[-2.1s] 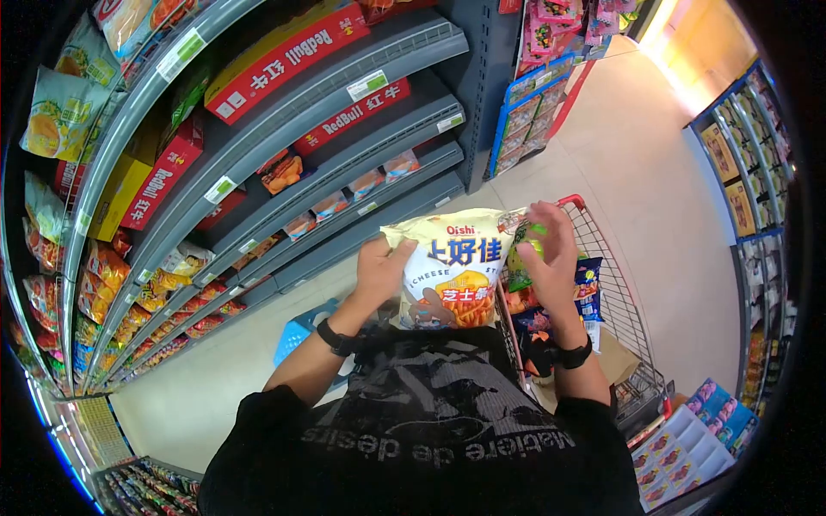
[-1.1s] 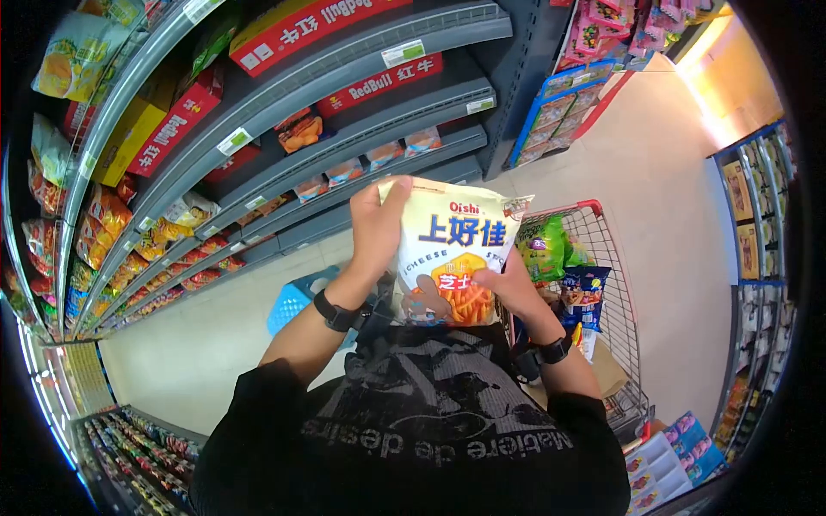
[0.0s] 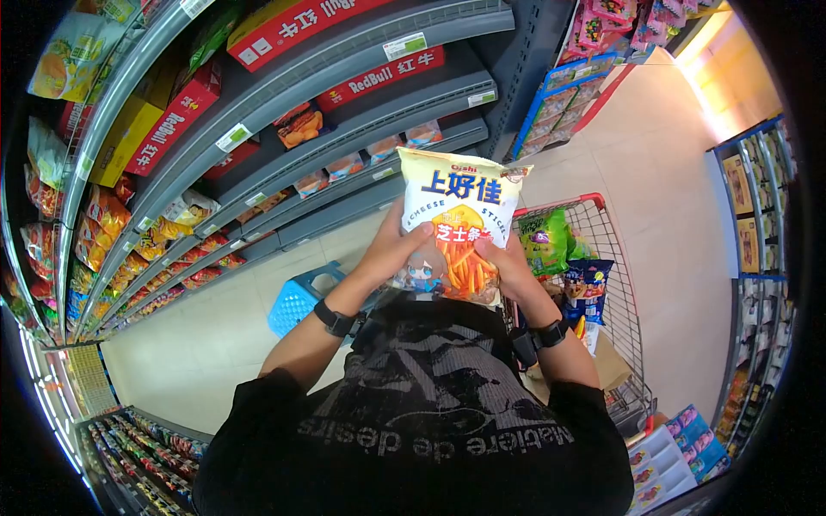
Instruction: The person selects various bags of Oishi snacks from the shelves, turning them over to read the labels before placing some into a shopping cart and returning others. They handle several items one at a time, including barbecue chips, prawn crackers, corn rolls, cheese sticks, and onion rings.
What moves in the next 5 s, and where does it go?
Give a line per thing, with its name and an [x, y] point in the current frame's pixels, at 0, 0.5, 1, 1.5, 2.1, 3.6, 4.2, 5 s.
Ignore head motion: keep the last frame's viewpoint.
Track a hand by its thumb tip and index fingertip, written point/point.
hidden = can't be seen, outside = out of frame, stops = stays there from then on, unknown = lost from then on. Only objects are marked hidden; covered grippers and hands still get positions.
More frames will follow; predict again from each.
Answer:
cream Oishi cheese sticks bag: [456, 226] [418, 202] [457, 226] [466, 228] [418, 232] [185, 209] [111, 185] [109, 194]
left hand: [431, 226]/[416, 194] [420, 220]/[397, 184] [442, 255]/[424, 200] [454, 259]/[434, 200] [394, 213]/[391, 206] [154, 231]/[151, 213] [97, 211]/[86, 206] [109, 196]/[95, 194]
right hand: [476, 242]/[473, 220] [450, 266]/[458, 209] [477, 235]/[486, 203] [512, 221]/[509, 186] [431, 217]/[429, 212] [160, 222]/[166, 195] [115, 197]/[107, 181] [136, 211]/[129, 198]

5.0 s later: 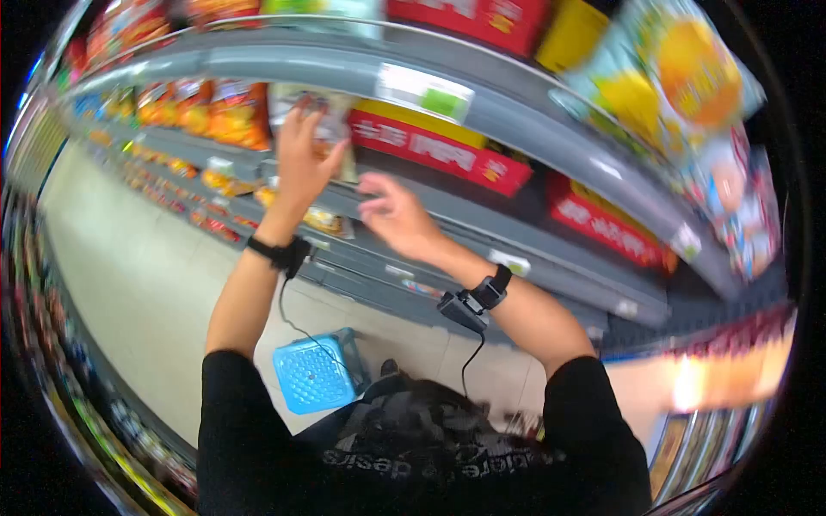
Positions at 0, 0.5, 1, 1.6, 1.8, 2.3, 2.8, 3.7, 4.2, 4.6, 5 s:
cream Oishi cheese sticks bag: [314, 120] [329, 132] stops
dark blue barbecue chips bag: [556, 479] [556, 479] [556, 479] [556, 479] [556, 479] [561, 475] [552, 473] [560, 429] [506, 372] [518, 373] [530, 375]
left hand: [334, 138]/[323, 107] [478, 346]/[481, 346] [519, 384]/[523, 383] [544, 418]/[544, 416] unknown
right hand: [366, 217]/[362, 182] [532, 393]/[530, 389] [545, 467]/[544, 465] [558, 484]/[554, 483] [568, 483]/[563, 486] [571, 473]/[575, 475] [565, 478]/[564, 478] [596, 398]/[591, 386] [558, 382]/[538, 370] [526, 388]/[537, 370] [538, 395]/[550, 373]

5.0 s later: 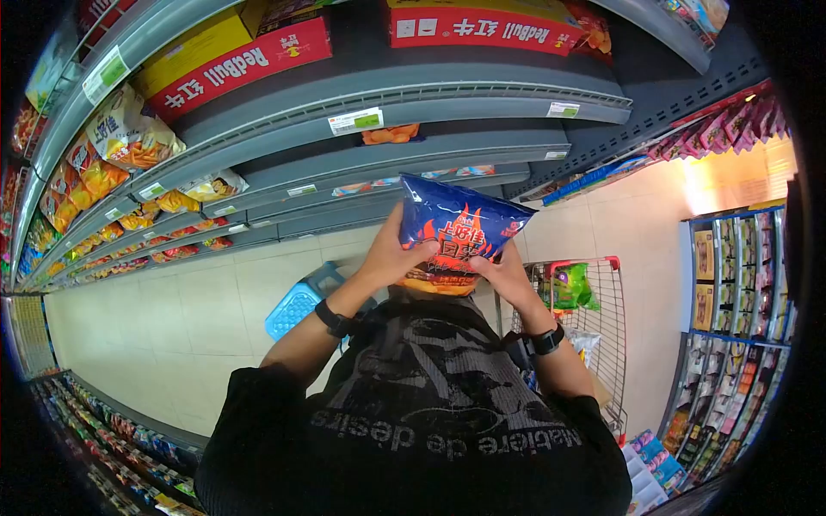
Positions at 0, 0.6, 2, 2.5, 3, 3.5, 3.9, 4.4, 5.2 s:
dark blue barbecue chips bag: [456, 235] [460, 238] [475, 213] [457, 236] [466, 242] [472, 243] [515, 229] [544, 216] [526, 169]
left hand: [438, 244]/[418, 199] [446, 230]/[434, 206] [459, 259]/[454, 215] [441, 240]/[428, 213] [442, 224]/[441, 217] [444, 207]/[456, 216] [478, 225]/[460, 202] [532, 217]/[511, 204] [385, 128]/[377, 127]
right hand: [469, 258]/[481, 222] [487, 241]/[484, 227] [488, 227]/[496, 207] [494, 237]/[510, 201] [500, 235]/[499, 214] [501, 232]/[485, 231] [524, 233]/[521, 222] [558, 234]/[562, 207] [535, 170]/[537, 160]

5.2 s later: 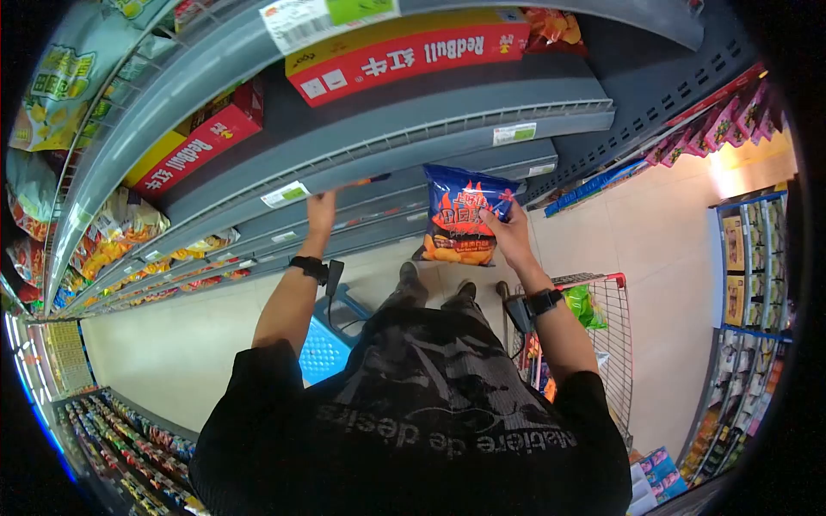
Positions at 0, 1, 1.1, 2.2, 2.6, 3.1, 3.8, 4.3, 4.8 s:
dark blue barbecue chips bag: [466, 215] [415, 182] [416, 182] [418, 163] stops
red and yellow striped prawn crackers bag: hidden hidden hidden [571, 409] [571, 409] [582, 400] [610, 384] [544, 353] [524, 377]
left hand: [331, 182]/[329, 179] [333, 201]/[328, 195] [332, 200]/[329, 196] [460, 258]/[461, 258] [667, 461]/[677, 455] [649, 505]/[655, 498] [616, 390]/[626, 362] [539, 373]/[528, 337] [515, 403]/[505, 363]
right hand: [484, 211]/[490, 197] [434, 152]/[441, 142] [433, 155]/[441, 144] [549, 381]/[549, 381] [586, 419]/[584, 420] [580, 418]/[567, 418] [618, 406]/[619, 393] [555, 401]/[578, 358] [535, 404]/[544, 361]

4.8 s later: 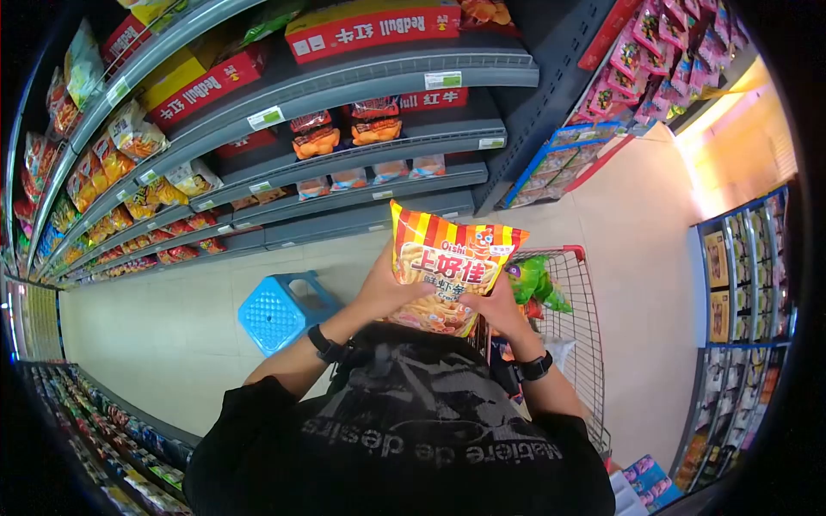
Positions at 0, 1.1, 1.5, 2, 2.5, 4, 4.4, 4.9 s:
red and yellow striped prawn crackers bag: [447, 271] [511, 243] [475, 242] [488, 256] [476, 255] [483, 138] [468, 120] [485, 118]
left hand: [432, 286]/[420, 239] [483, 285]/[485, 237] [465, 249]/[458, 222] [472, 250]/[466, 231] [472, 240]/[472, 235] [472, 146]/[465, 124] [458, 121]/[445, 122] [480, 102]/[473, 105]
right hand: [459, 297]/[469, 257] [514, 266]/[528, 245] [513, 275]/[536, 238] [520, 253]/[519, 240] [509, 251]/[492, 251] [512, 147]/[520, 138] [528, 212]/[530, 208] [521, 306]/[523, 305]

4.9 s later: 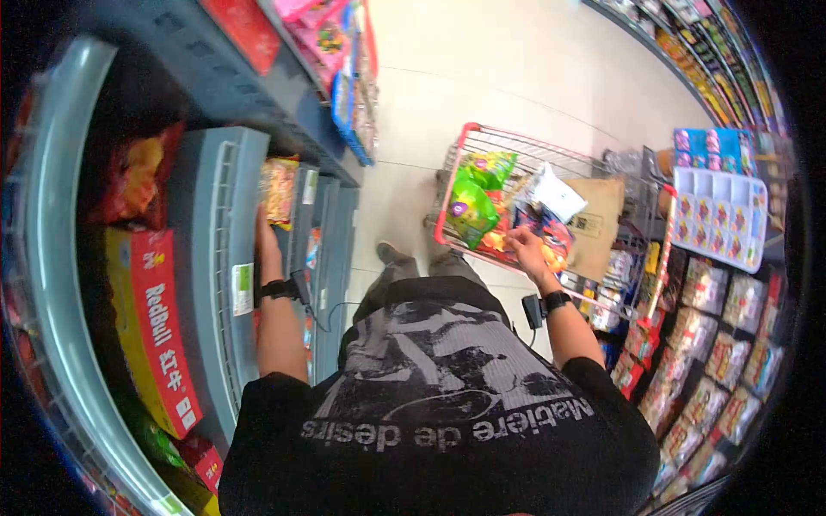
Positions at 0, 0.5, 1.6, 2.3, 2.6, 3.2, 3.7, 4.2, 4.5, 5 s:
white Oishi corn rolls bag: [551, 193] [551, 193] [528, 189] [460, 305] [390, 447] [376, 454] [379, 433] [371, 436] [353, 454] [339, 476]
left hand: [260, 203]/[258, 203] [273, 233]/[259, 236] [409, 388]/[400, 384] [362, 412]/[354, 407] [365, 477]/[340, 471] [364, 469]/[359, 451] [374, 448]/[348, 441] [369, 450]/[350, 442] [351, 465]/[336, 457] [336, 488]/[320, 478]
right hand: [509, 240]/[507, 236] [559, 229]/[564, 226] [531, 184]/[533, 178] [491, 291]/[478, 272] [383, 438]/[367, 432] [365, 439]/[363, 431] [371, 428]/[358, 409] [371, 431]/[355, 415] [350, 451]/[336, 433] [335, 471]/[323, 457]

